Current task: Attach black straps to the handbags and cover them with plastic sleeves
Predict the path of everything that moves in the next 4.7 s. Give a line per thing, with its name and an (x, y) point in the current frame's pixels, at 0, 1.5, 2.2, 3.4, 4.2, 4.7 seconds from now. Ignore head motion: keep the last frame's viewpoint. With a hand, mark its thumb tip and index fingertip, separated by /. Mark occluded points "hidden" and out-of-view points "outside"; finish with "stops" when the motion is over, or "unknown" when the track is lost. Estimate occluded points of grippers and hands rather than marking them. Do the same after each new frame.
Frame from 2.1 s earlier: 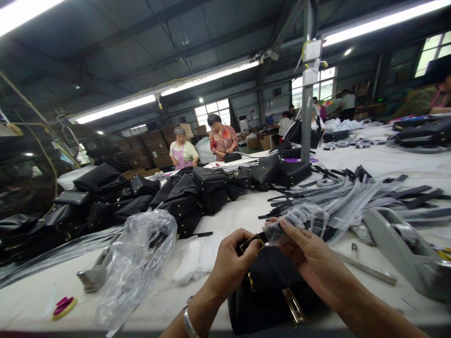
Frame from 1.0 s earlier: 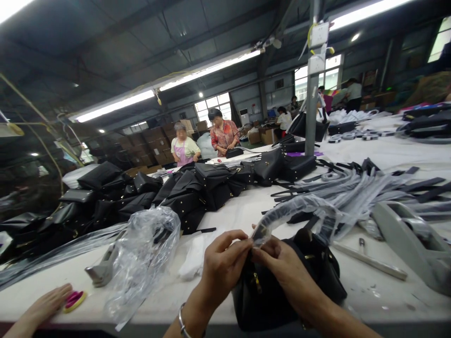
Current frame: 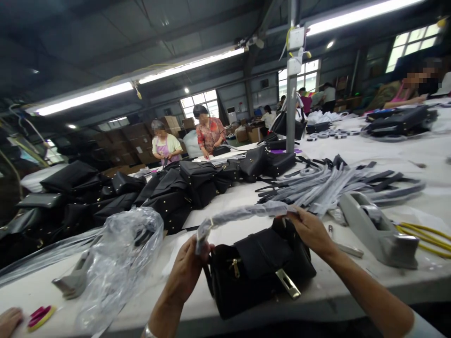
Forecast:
black handbag: (259, 269) (253, 262) (253, 262) (286, 256) stops
plastic-wrapped black strap with buckle: (243, 212) (240, 210) (247, 209) (258, 206) stops
left hand: (199, 234)/(206, 248) (246, 276)/(244, 273) (244, 274)/(245, 271) (284, 260)/(280, 256) (287, 260)/(282, 260) (287, 259)/(283, 260)
right hand: (285, 210)/(279, 214) (253, 264)/(246, 259) (250, 267)/(250, 257) (293, 272)/(289, 263) (289, 267)/(289, 260) (288, 262)/(284, 263)

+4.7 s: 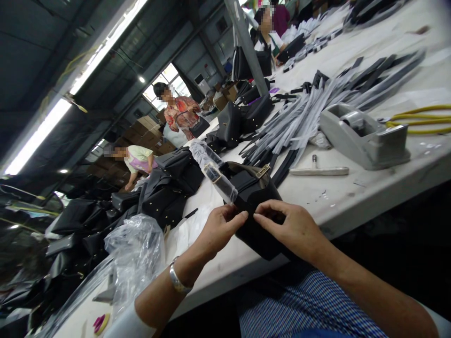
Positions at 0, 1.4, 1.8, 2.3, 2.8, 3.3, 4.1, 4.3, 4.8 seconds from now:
black handbag: (255, 207) (255, 206) (254, 207) (258, 212) (253, 215) (245, 213) (242, 210) (242, 210) (247, 223)
plastic-wrapped black strap with buckle: (211, 172) (207, 174) (210, 175) (210, 174) (210, 172) (212, 174) (227, 166) (227, 167) (214, 173)
T-handle screwdriver: (319, 171) (319, 171) (319, 171) (319, 171) (338, 225) (289, 229) (304, 229) (299, 231) (304, 173)
left hand: (252, 213)/(253, 214) (250, 213)/(254, 212) (249, 212)/(251, 220) (249, 213)/(250, 222) (247, 215)/(248, 225) (247, 216)/(242, 230) (255, 220)/(253, 234) (254, 220)/(252, 233) (245, 215)/(243, 198)
right hand: (257, 215)/(256, 217) (252, 210)/(252, 214) (252, 213)/(253, 217) (304, 174)/(305, 175) (315, 201)/(314, 212) (257, 230)/(266, 236) (260, 225)/(272, 236) (258, 226)/(267, 236) (290, 176)/(291, 172)

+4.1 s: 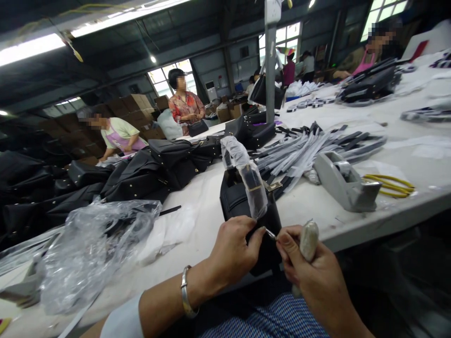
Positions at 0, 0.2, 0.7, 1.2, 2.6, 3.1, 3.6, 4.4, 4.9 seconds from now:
black handbag: (250, 216) (250, 216) (261, 229) (266, 232) (235, 212) hidden hidden (230, 212) (229, 213)
plastic-wrapped black strap with buckle: (247, 171) (246, 172) (238, 173) (239, 179) (223, 166) hidden hidden (217, 166) (226, 161)
T-handle screwdriver: (306, 246) (298, 247) (300, 198) (292, 200) stops
small clear plastic sleeve: hidden hidden hidden hidden hidden hidden (157, 238) (223, 288) (216, 308)
left hand: (263, 229)/(258, 242) (261, 228)/(256, 241) (263, 220)/(258, 204) (264, 220)/(262, 216) (179, 232)/(179, 224) (152, 227)/(151, 228) (157, 225)/(164, 225) (220, 264)/(218, 273) (223, 292)/(217, 290)
right hand: (277, 233)/(280, 247) (271, 234)/(273, 246) (293, 198)/(292, 194) (270, 212)/(264, 206) (244, 246)/(249, 235) unknown

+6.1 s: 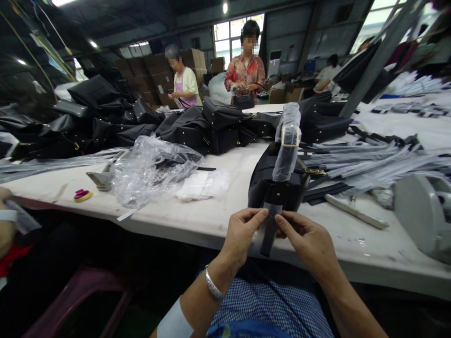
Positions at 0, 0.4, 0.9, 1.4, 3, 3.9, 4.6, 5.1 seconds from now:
plastic-wrapped black strap with buckle: (290, 137) (288, 138) (284, 138) (297, 141) (280, 148) (289, 146) (295, 147) (288, 144)
small clear plastic sleeve: (270, 228) (266, 225) (261, 225) (265, 220) (261, 221) (265, 223) (266, 225) (268, 226)
left hand: (269, 211)/(270, 213) (268, 223)/(268, 220) (261, 220)/(262, 219) (260, 232)/(270, 220) (265, 228)/(255, 221) (267, 229)/(260, 221) (267, 227)/(269, 228) (269, 226)/(271, 243)
right hand: (274, 217)/(273, 214) (269, 217)/(269, 217) (265, 213)/(268, 220) (268, 214)/(267, 228) outside (385, 254)/(378, 256) (272, 219)/(272, 232) (267, 219)/(263, 220)

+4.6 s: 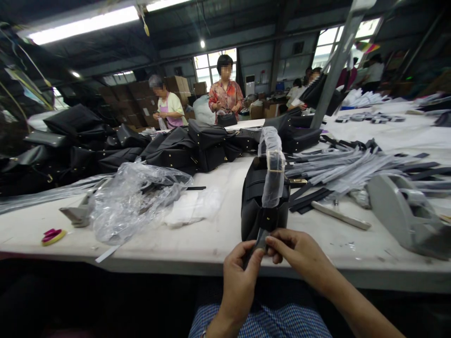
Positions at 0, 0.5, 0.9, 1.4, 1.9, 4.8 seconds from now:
black handbag: (265, 207) (263, 204) (264, 203) (261, 205) (263, 207) (276, 204)
small clear plastic sleeve: (260, 244) (262, 244) (273, 253) (264, 248) (267, 246) hidden
left hand: (261, 246)/(263, 246) (262, 245)/(267, 263) (271, 250)/(275, 271) (263, 249)/(267, 265) (267, 248)/(271, 264) (206, 226)/(203, 225)
right hand: (264, 237)/(267, 250) (259, 238)/(257, 239) (254, 243)/(253, 245) (278, 238)/(257, 238) (281, 226)/(276, 219) (250, 255)/(256, 270)

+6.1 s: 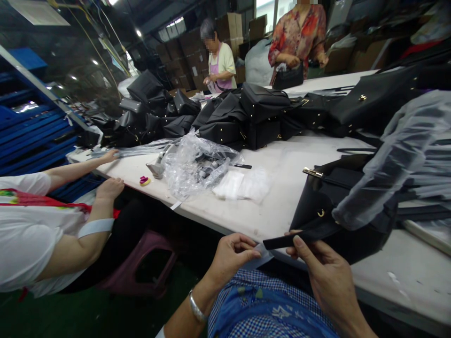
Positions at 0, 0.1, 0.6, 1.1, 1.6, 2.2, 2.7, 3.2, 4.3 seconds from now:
plastic-wrapped black strap with buckle: (386, 164) (387, 165) (377, 163) (387, 164) (382, 163) (375, 164) (372, 164) (371, 170) (336, 171)
small clear plastic sleeve: (258, 256) (258, 256) (258, 262) (289, 256) (303, 251) (294, 252) (295, 242) (306, 238) (301, 241)
left hand: (263, 254)/(256, 248) (262, 252)/(256, 248) (266, 245)/(261, 243) (301, 237)/(296, 238) (316, 232)/(310, 234) (304, 227)/(302, 231) (302, 237)/(300, 238) (300, 250)/(312, 243) (307, 252)/(296, 248)
right hand: (293, 240)/(291, 232) (293, 240)/(291, 232) (289, 239)/(286, 237) (319, 242)/(306, 245) (322, 246)/(320, 248) (306, 235)/(312, 257) (307, 233)/(311, 256) (314, 236)/(308, 255) outside

